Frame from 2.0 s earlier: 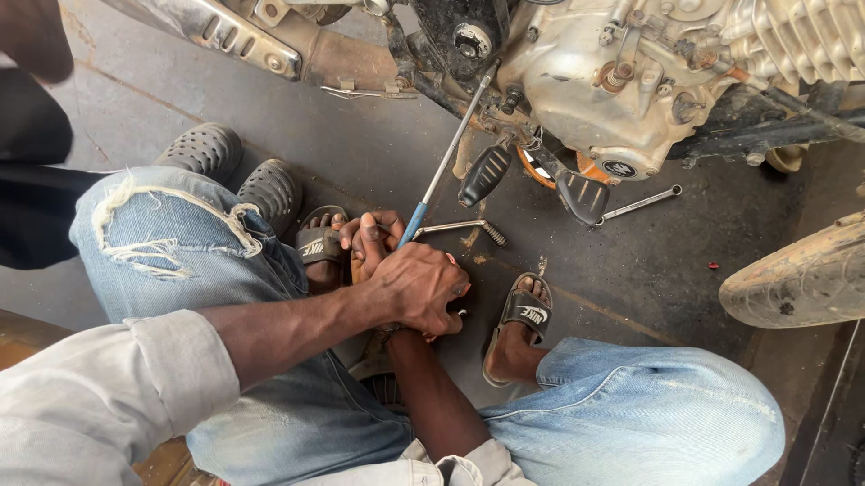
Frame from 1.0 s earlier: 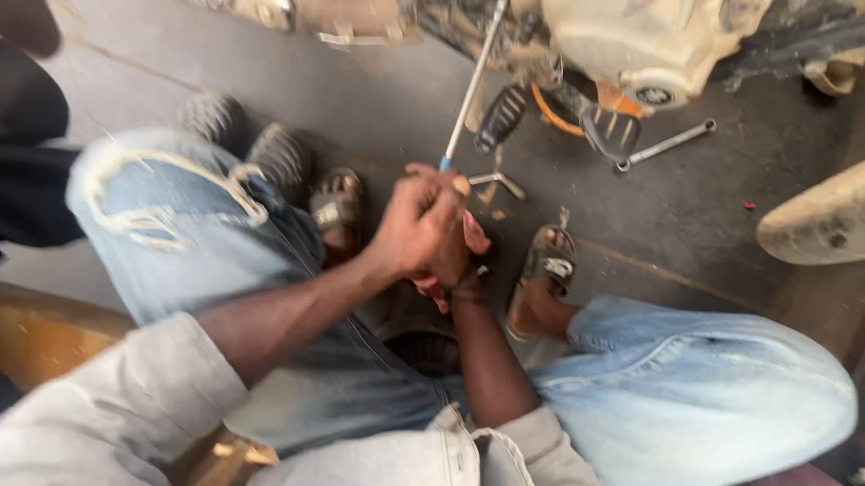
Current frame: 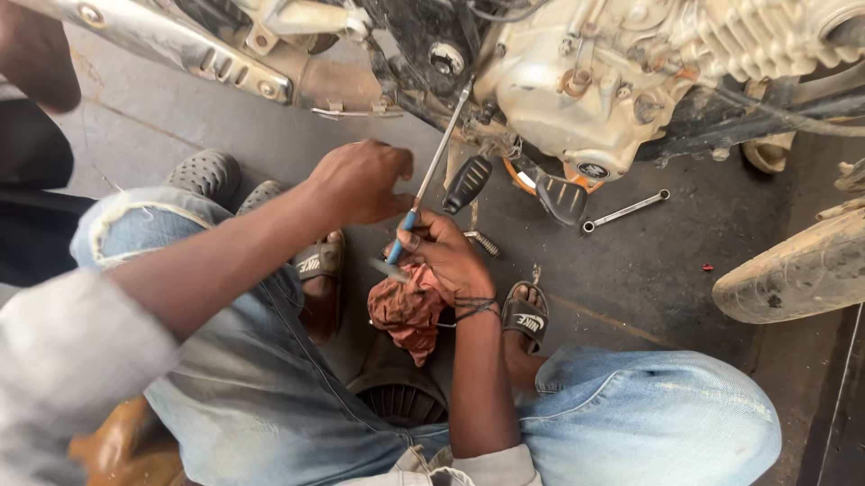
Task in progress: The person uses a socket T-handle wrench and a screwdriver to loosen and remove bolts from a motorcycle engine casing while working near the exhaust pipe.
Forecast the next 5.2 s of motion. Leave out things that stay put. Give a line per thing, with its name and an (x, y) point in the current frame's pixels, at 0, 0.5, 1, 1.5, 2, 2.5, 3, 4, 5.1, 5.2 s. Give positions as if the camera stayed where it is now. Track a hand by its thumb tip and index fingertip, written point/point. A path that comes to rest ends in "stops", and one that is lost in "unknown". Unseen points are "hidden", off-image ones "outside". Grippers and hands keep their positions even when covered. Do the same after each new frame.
T-handle socket wrench with blue grip: (424, 186) (423, 182) (416, 178) (406, 176) (415, 177) (413, 180) (418, 183) (428, 197) (425, 158) (432, 161)
left hand: (411, 193)/(401, 166) (428, 180)/(420, 162) (434, 185)/(421, 163) (434, 185)/(418, 166) (437, 187)/(420, 164) (445, 179)/(426, 148) (446, 176)/(428, 152) (433, 180)/(440, 166) (436, 199)/(442, 177) (431, 201)/(439, 180)
right hand: (402, 231)/(400, 231) (400, 230)/(395, 222) (393, 223)/(391, 208) (389, 221)/(385, 199) (401, 220)/(395, 207) (401, 220)/(392, 188) (404, 217)/(404, 186) (419, 202)/(413, 204) (455, 212)/(448, 209) (453, 209)/(446, 205)

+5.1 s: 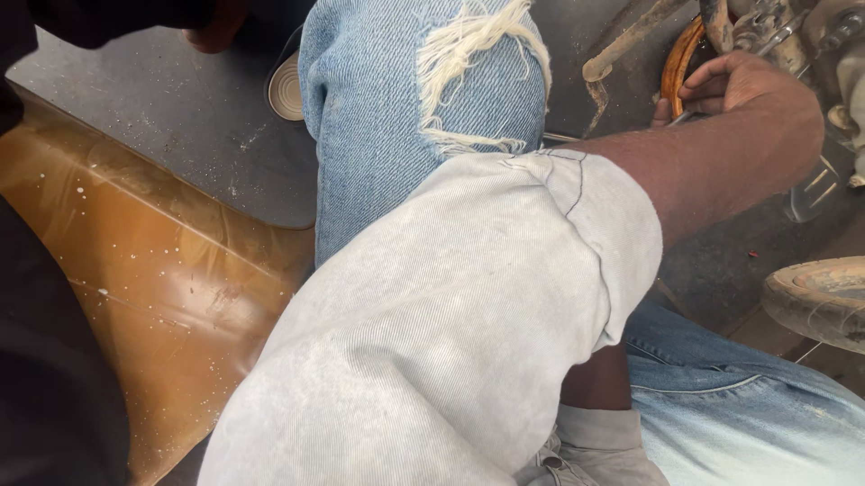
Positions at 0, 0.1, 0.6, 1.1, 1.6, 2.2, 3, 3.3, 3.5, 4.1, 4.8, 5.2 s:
T-handle socket wrench with blue grip: (689, 115) (704, 126) (651, 155) (643, 136) (640, 152) (630, 150) (623, 146) (619, 150) (620, 155) (616, 141) (649, 133) (629, 152)
left hand: (715, 189)/(725, 159) (708, 189)/(720, 162) (705, 99)/(718, 75) (726, 84)/(752, 53) (706, 107)/(733, 77) (693, 95)/(718, 78) (697, 94)/(721, 80) (688, 90)/(714, 74) (697, 97)/(717, 71) (691, 107)/(699, 72) (721, 96)/(728, 57) (754, 47)/(753, 26)
right hand: (663, 189)/(652, 181) (668, 187)/(657, 177) (656, 169)/(649, 153) (628, 148)/(626, 134) (650, 166)/(647, 130) (567, 210)/(604, 175) (577, 181)/(584, 151) (576, 184)/(582, 164) (572, 189)/(579, 169) (560, 171)/(580, 152) (608, 175)/(605, 157) (586, 193)/(580, 180)

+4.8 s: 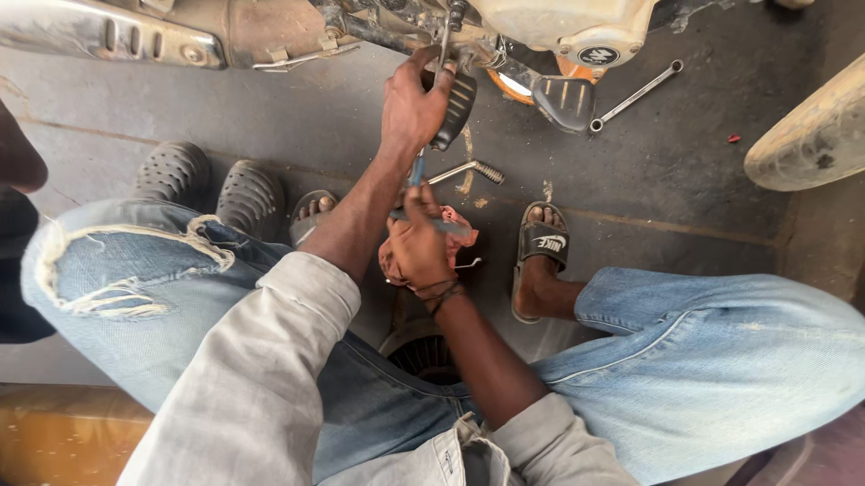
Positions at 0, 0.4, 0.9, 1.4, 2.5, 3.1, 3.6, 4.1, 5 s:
T-handle socket wrench with blue grip: (424, 138) (407, 168) (384, 183) (398, 180) (413, 182) (459, 244) (451, 219) (402, 159) (411, 156)
left hand: (446, 75)/(435, 42) (444, 22)/(437, 7) (434, 29)/(443, 15) (420, 3)/(436, 14) (436, 0)/(453, 12) (445, 27)/(450, 26) (449, 24)/(441, 9) (435, 18)/(430, 4) (418, 10)/(430, 9)
right hand: (421, 189)/(411, 177) (398, 221)/(390, 214) (382, 244)/(372, 234) (393, 238)/(382, 227) (383, 246)/(386, 232) (477, 328)/(470, 311) (445, 298)/(435, 284) (369, 218)/(373, 213) (383, 219)/(384, 210)

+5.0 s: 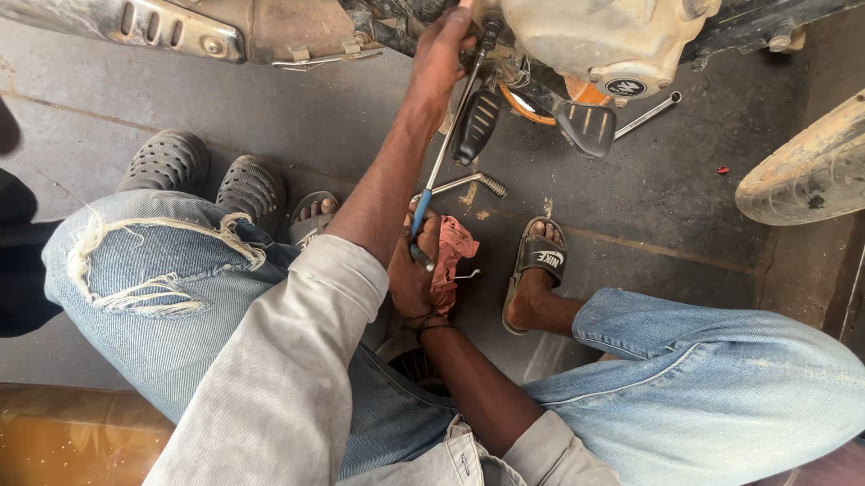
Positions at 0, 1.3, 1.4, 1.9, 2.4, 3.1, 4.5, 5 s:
left hand: (460, 17)/(466, 17) (472, 44)/(468, 18) (473, 50)/(468, 12) (484, 67)/(469, 5) (485, 68)/(470, 10) (480, 72)/(462, 17) (480, 58)/(467, 18) (474, 64)/(462, 15)
right hand: (407, 219)/(407, 210) (382, 220)/(388, 215) (381, 223)/(388, 216) (402, 214)/(405, 199) (398, 223)/(404, 200) (406, 217)/(408, 198) (394, 221)/(399, 217) (398, 217)/(401, 212)

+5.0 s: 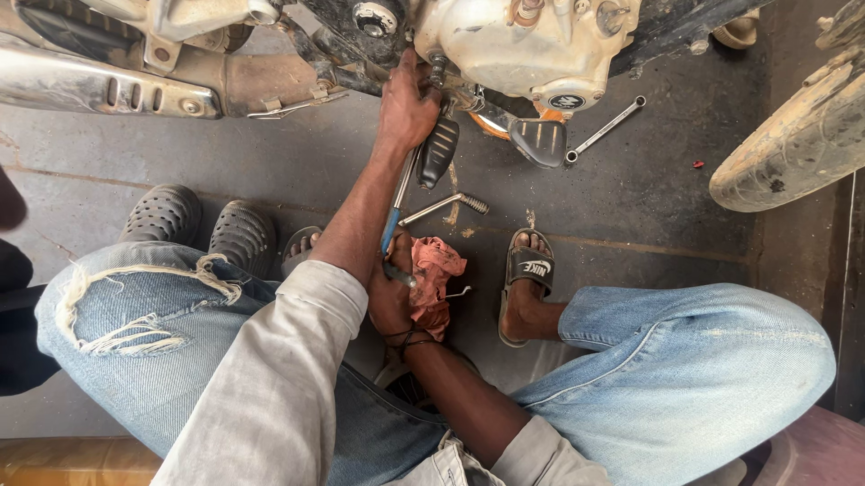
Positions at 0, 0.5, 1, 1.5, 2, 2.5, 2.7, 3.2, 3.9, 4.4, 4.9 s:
T-handle socket wrench with blue grip: (404, 182) (407, 181) (404, 184) (401, 182) (400, 181) (402, 189) (408, 189) (417, 186) (416, 183) (394, 188) (380, 240)
left hand: (431, 92)/(413, 49) (428, 97)/(409, 48) (427, 98)/(409, 51) (427, 103)/(412, 52) (426, 101)/(414, 61) (430, 101)/(431, 86) (434, 105)/(431, 96) (446, 162)/(427, 126) (453, 168)/(431, 123) (457, 146)/(423, 128) (464, 136)/(436, 102)
right hand: (369, 245)/(372, 239) (376, 237)/(373, 228) (375, 247)/(377, 224) (360, 251)/(365, 225) (368, 245)/(373, 216) (366, 237)/(373, 223) (366, 242)/(375, 227) (368, 250)/(384, 233) (396, 230)/(408, 224) (387, 247)/(397, 221) (392, 293)/(396, 260)

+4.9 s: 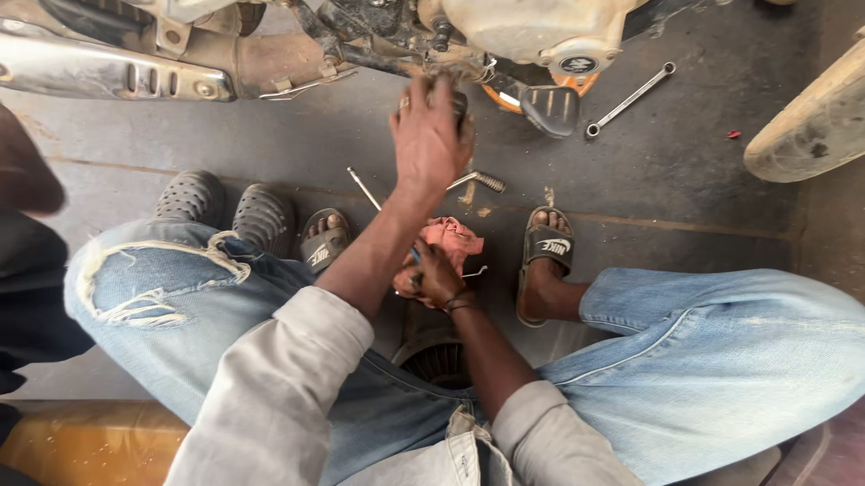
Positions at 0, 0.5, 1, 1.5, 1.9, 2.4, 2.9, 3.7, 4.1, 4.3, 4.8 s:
left hand: (467, 113)/(437, 79) (512, 119)/(479, 90) (505, 105)/(491, 85) (507, 112)/(479, 83) (505, 133)/(475, 80) (489, 78)/(486, 73) (476, 80)/(471, 83) (481, 73)/(469, 92) (467, 76)/(461, 84) (481, 81)/(463, 77) (483, 82)/(463, 67)
right hand: (401, 275)/(405, 243) (517, 123)/(517, 105) (505, 127)/(506, 115) (509, 123)/(508, 111) (503, 132)/(499, 121) (452, 131)/(481, 96) (468, 129)/(491, 79) (456, 117)/(489, 78) (460, 114)/(488, 68) (447, 114)/(488, 67) (448, 108)/(486, 68)

